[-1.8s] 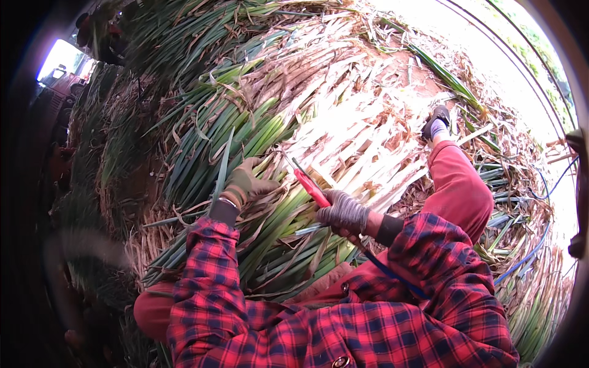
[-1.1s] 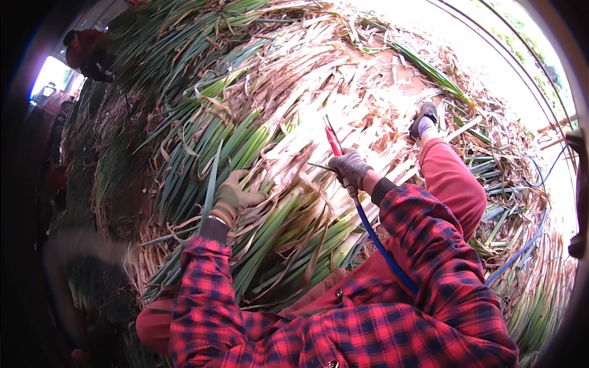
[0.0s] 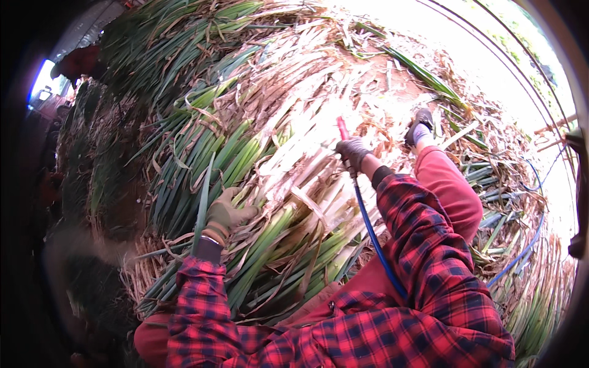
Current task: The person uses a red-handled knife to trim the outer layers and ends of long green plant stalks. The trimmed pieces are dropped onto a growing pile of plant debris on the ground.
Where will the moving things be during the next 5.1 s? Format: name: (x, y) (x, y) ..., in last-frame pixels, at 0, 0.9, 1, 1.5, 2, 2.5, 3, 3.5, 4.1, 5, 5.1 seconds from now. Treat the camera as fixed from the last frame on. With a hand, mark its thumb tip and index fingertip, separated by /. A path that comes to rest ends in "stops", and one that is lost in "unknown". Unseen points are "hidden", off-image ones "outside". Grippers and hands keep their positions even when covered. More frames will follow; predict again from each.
red-handled knife tool with blue hose: (344, 133) (326, 173) (325, 175) (322, 171) (345, 170) (323, 197) (301, 238) (329, 178) (345, 135) (324, 193) (324, 193)
bunch of green onions: (255, 140) (255, 137) (260, 134) (259, 134) (253, 174) (262, 186) (260, 184) (261, 189) (263, 189) (253, 179) (253, 179)
left hand: (254, 209)/(237, 190) (258, 145)/(249, 138) (264, 146)/(251, 137) (256, 150)/(250, 140) (256, 184)/(246, 185) (263, 207)/(251, 194) (263, 206)/(250, 193) (262, 206)/(247, 191) (262, 206)/(250, 195) (233, 160)/(231, 157) (225, 152)/(224, 150)
right hand: (336, 150)/(341, 149) (325, 205)/(327, 196) (325, 208)/(327, 198) (323, 202)/(323, 193) (339, 193)/(342, 190) (325, 225)/(323, 219) (315, 258)/(313, 252) (330, 198)/(331, 201) (339, 150)/(341, 154) (330, 226)/(332, 217) (328, 225)/(330, 216)

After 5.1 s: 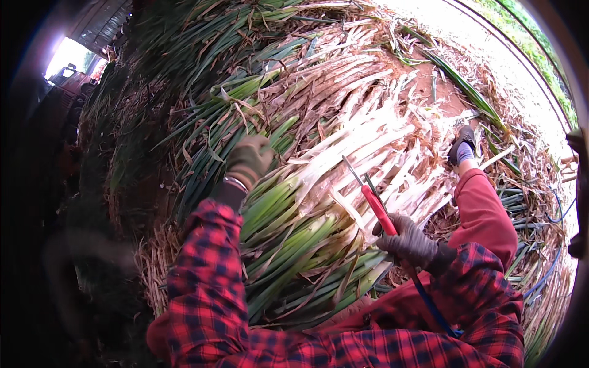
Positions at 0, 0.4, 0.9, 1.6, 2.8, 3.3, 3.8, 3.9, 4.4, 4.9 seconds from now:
red-handled knife tool with blue hose: (378, 210) (377, 225) (378, 228) (376, 220) (386, 214) (349, 270) (374, 223) (387, 203) (372, 215) (404, 155)
bunch of green onions: hidden (260, 109) (263, 105) (240, 129) (237, 105) (301, 213) (308, 209) stops
left hand: (271, 149)/(269, 147) (255, 104)/(252, 95) (259, 115)/(254, 99) (234, 128)/(230, 110) (216, 125)/(206, 108) (312, 225)/(297, 202) (311, 224)/(297, 201) (309, 223)/(295, 201) (302, 216)/(296, 210) (304, 220)/(297, 210)
right hand: (379, 245)/(380, 234) (375, 257)/(371, 238) (377, 258)/(371, 236) (377, 254)/(378, 245) (375, 243)/(375, 237) (362, 291)/(362, 282) (374, 250)/(375, 244) (383, 225)/(385, 223) (376, 233)/(377, 228) (398, 173)/(397, 173)

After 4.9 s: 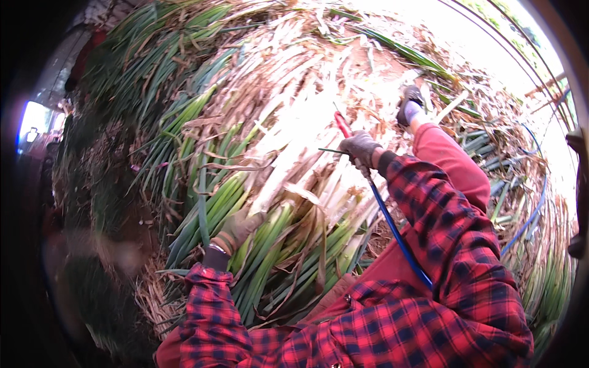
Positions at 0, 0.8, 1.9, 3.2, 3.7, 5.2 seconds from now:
red-handled knife tool with blue hose: (344, 128) (333, 155) (329, 180) (343, 185) (306, 244) (336, 131)
bunch of green onions: hidden (210, 139) hidden (252, 204) (259, 203) (259, 205)
left hand: (262, 215)/(257, 208) (205, 157)/(197, 153) (160, 340)/(150, 335) (265, 216)/(237, 203) (269, 221)/(242, 204) (266, 224)/(239, 206)
right hand: (343, 146)/(343, 148) (332, 183)/(336, 177) (345, 205)/(344, 197) (339, 217)/(343, 215) (318, 262)/(314, 252) (331, 149)/(337, 151)

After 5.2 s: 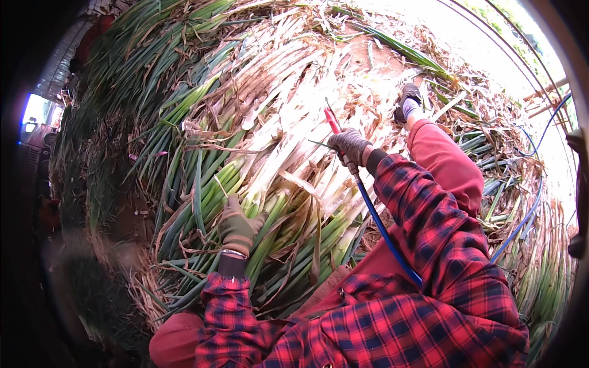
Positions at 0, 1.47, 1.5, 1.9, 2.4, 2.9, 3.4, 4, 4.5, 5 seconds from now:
red-handled knife tool with blue hose: (334, 124) (337, 163) (337, 162) (334, 167) (328, 176) (319, 175) (335, 178) (311, 230) (314, 215) (323, 249)
bunch of green onions: hidden (217, 105) (217, 105) (219, 113) (221, 123) (193, 131) (245, 179) (259, 184) (256, 184) (271, 199)
left hand: (262, 215)/(236, 195) (214, 110)/(211, 108) (215, 108)/(212, 106) (221, 126)/(213, 110) (219, 139)/(202, 119) (198, 151)/(181, 138) (249, 196)/(234, 180) (256, 199)/(240, 186) (249, 197)/(240, 189) (280, 216)/(244, 189)
right hand: (329, 142)/(334, 144) (334, 190)/(339, 185) (334, 190)/(339, 185) (330, 195)/(334, 189) (324, 206)/(327, 198) (319, 205)/(320, 198) (329, 200)/(337, 202) (315, 247)/(322, 238) (311, 245)/(317, 241) (325, 265)/(329, 258)

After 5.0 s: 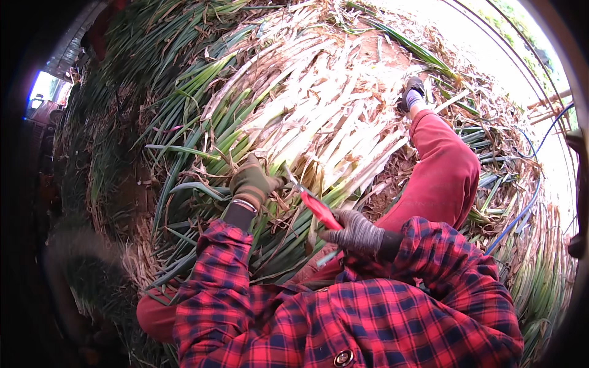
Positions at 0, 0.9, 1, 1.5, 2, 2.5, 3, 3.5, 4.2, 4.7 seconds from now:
red-handled knife tool with blue hose: (320, 212) (354, 118) (357, 112) (359, 98) (366, 99) (376, 114) (314, 195) (326, 160) (355, 113) (352, 114)
bunch of green onions: (274, 166) (275, 165) (275, 165) (277, 168) (296, 175) (267, 150) (270, 160) stops
left hand: (281, 182)/(249, 156) (275, 182)/(248, 157) (276, 183)/(247, 157) (278, 187)/(247, 160) (298, 196)/(283, 172) (271, 165)/(262, 155) (273, 170)/(264, 160) (266, 162)/(256, 174) (264, 163)/(259, 176) (267, 167)/(257, 174)
right hand: (322, 226)/(326, 222) (344, 127)/(353, 136) (346, 121)/(355, 129) (351, 103)/(355, 114) (358, 103)/(360, 115) (364, 121)/(369, 132) (312, 214)/(318, 212) (319, 180)/(326, 183) (344, 120)/(351, 130) (342, 127)/(348, 136)

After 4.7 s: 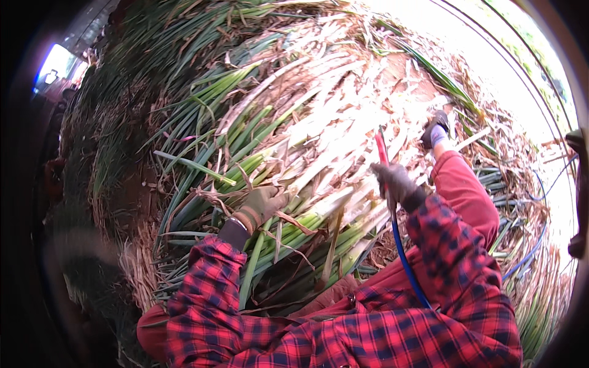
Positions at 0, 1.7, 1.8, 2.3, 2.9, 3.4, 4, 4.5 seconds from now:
red-handled knife tool with blue hose: (383, 152) (347, 211) (345, 218) (367, 143) (361, 178) (362, 181) (354, 190) (357, 193)
left hand: (287, 199)/(275, 204) (289, 199)/(284, 191) (290, 198)/(284, 191) (288, 198)/(284, 192) (289, 199)/(283, 188) (255, 121)/(243, 107) (258, 118)/(246, 98) (266, 122)/(253, 108)
right hand: (371, 165)/(375, 175) (340, 241)/(346, 241) (340, 239)/(345, 236) (357, 154)/(367, 158) (355, 198)/(361, 199) (354, 207)/(357, 207) (347, 214)/(350, 213) (350, 217)/(351, 211)

